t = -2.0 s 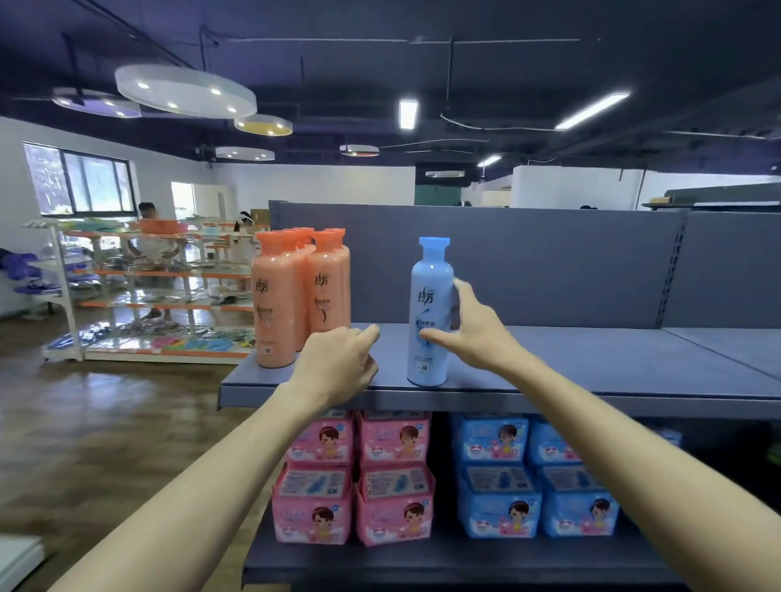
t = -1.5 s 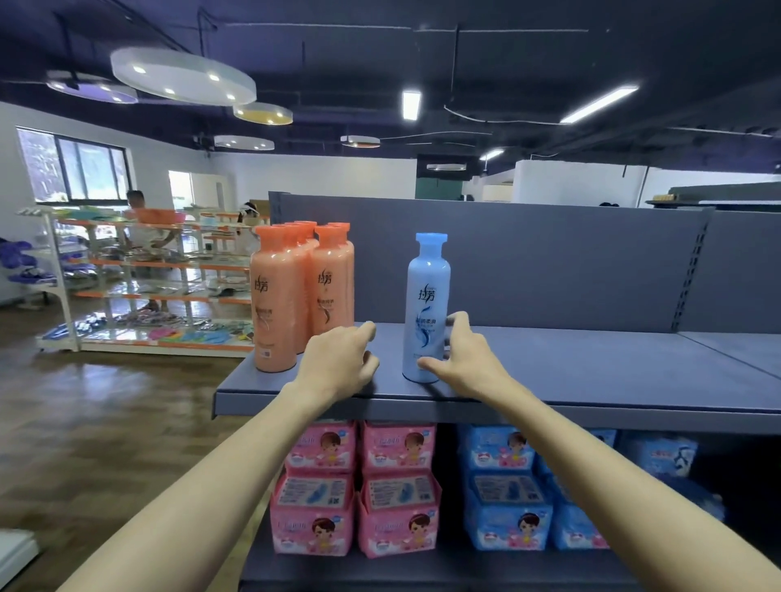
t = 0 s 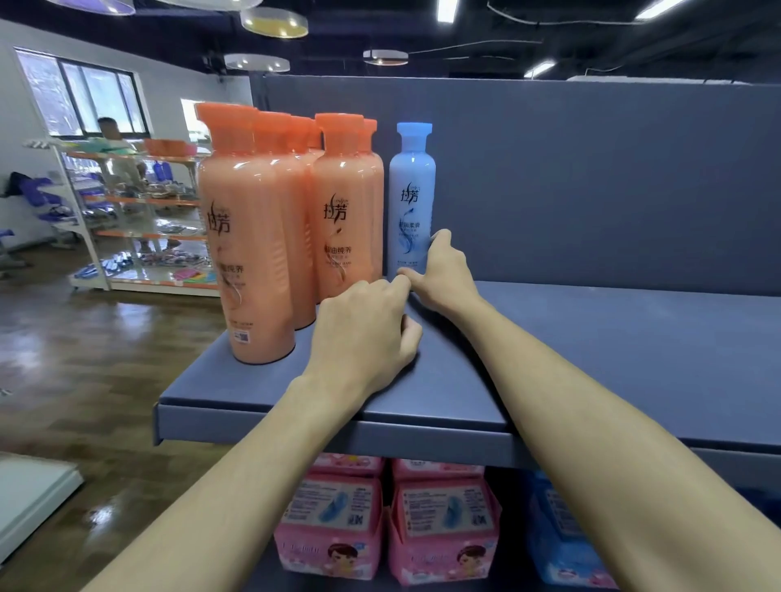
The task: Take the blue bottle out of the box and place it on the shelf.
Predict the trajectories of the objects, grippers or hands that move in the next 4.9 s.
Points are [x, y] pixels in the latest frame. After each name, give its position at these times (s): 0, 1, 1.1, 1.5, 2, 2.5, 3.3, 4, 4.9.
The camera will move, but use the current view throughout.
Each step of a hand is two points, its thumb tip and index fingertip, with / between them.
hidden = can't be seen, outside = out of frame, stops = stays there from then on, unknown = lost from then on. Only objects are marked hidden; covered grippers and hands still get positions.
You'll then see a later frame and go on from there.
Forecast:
left hand: [407, 312]/[399, 296] [403, 310]/[392, 307] [402, 312]/[392, 308] [399, 351]/[386, 343] [474, 548]/[452, 530] outside outside outside outside
right hand: [401, 270]/[429, 255] [448, 303]/[475, 281] [460, 314]/[486, 287] [474, 362]/[497, 329] [574, 527]/[568, 446] outside outside outside outside

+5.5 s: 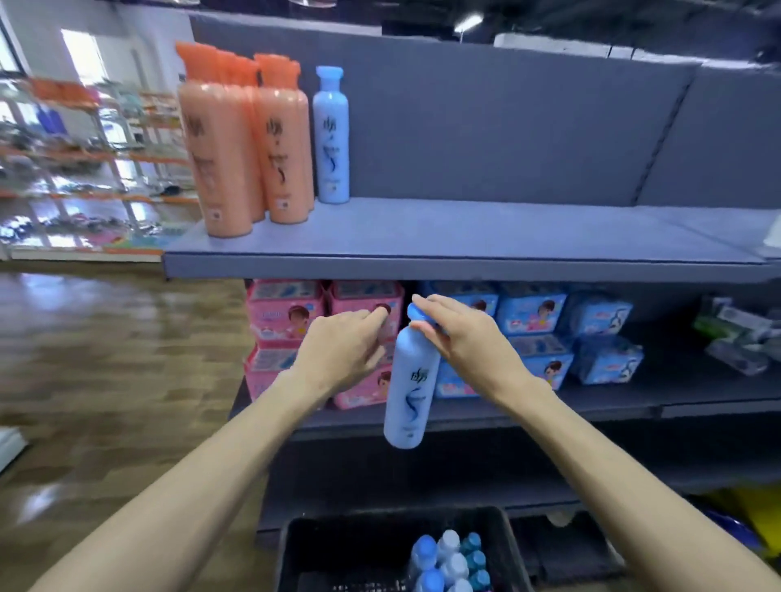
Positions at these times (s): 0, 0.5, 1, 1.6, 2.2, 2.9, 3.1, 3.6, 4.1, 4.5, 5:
light blue shampoo bottle: [412, 378] [410, 186] [385, 164] [381, 164] [357, 155] [333, 144] stops
left hand: [376, 345]/[370, 331] [352, 169]/[349, 155] [319, 149]/[314, 137] [325, 208]/[318, 199] [317, 204]/[308, 202] [314, 202]/[305, 201] [311, 201]/[302, 201] [312, 202]/[302, 202] [310, 200]/[301, 203] [337, 223]/[323, 221] [334, 318]/[319, 319]
right hand: [415, 322]/[415, 298] [412, 71]/[410, 55] [377, 57]/[384, 61] [369, 228]/[393, 186] [345, 221]/[369, 197] [327, 207]/[348, 188] [325, 203]/[346, 186] [324, 202]/[344, 187] [340, 198]/[364, 177] [361, 209]/[378, 181] [370, 285]/[380, 275]

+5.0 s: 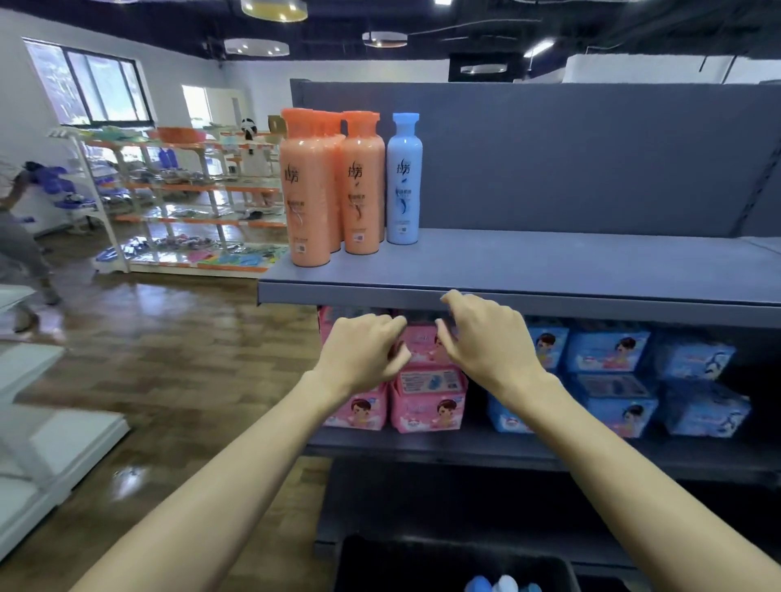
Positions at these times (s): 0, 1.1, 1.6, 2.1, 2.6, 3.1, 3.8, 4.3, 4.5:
light blue shampoo bottle: hidden outside outside outside outside outside outside [461, 513] [466, 468]
left hand: [401, 345]/[388, 345] outside/[434, 587] outside outside outside outside outside [419, 524]/[416, 497] [419, 483]/[417, 452]
right hand: [438, 316]/[448, 306] [486, 569]/[486, 558] outside outside outside outside outside [451, 517]/[457, 482] [456, 468]/[460, 431]

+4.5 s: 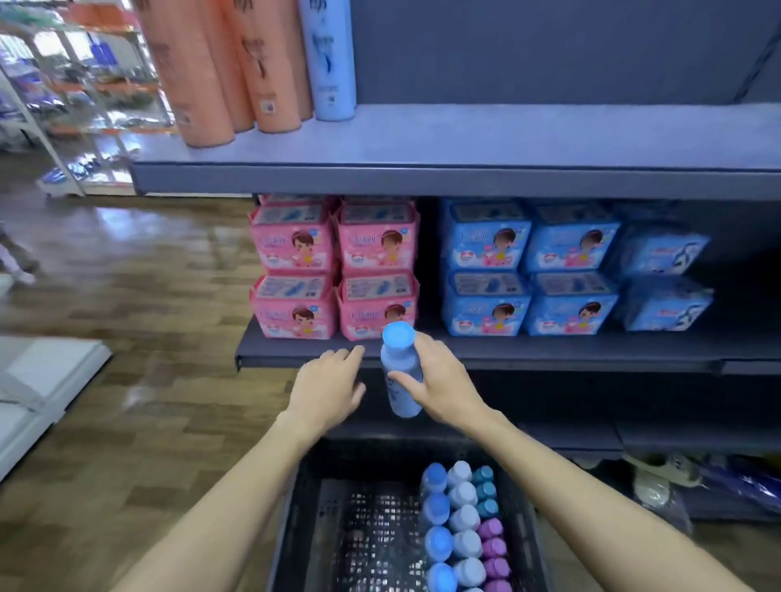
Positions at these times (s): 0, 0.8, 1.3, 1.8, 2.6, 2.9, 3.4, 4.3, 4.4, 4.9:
light blue shampoo bottle: [402, 370] [392, 173] outside [334, 30] [332, 36] [316, 32] stops
left hand: [358, 387]/[356, 358] [312, 188]/[309, 168] [285, 50]/[279, 28] [268, 75]/[264, 55] [286, 106]/[283, 86] [289, 112]/[282, 98] [293, 108]/[280, 98] [295, 109]/[284, 102] [296, 108]/[287, 101] [277, 94]/[271, 83]
right hand: [392, 371]/[399, 334] [378, 139]/[393, 112] outside outside [321, 112]/[360, 85] [312, 106]/[345, 80] [312, 99]/[342, 77] [312, 100]/[342, 80] [313, 101]/[345, 86] [317, 93]/[342, 78]

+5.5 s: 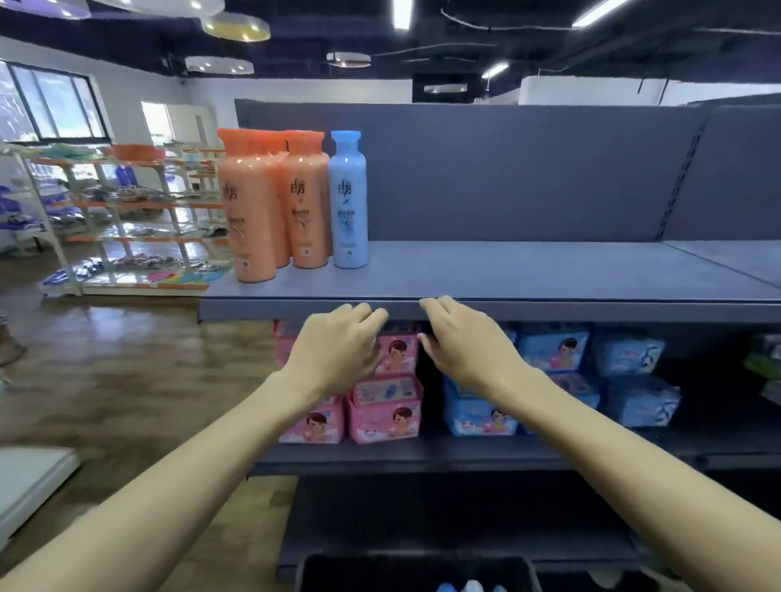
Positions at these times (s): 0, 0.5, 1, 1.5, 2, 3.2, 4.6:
light blue shampoo bottle: hidden outside outside outside outside outside [415, 379]
left hand: [373, 343]/[368, 330] [394, 555]/[393, 538] outside outside outside outside [370, 365]/[364, 352]
right hand: [422, 330]/[426, 310] [451, 546]/[454, 519] outside outside outside outside [410, 329]/[422, 303]

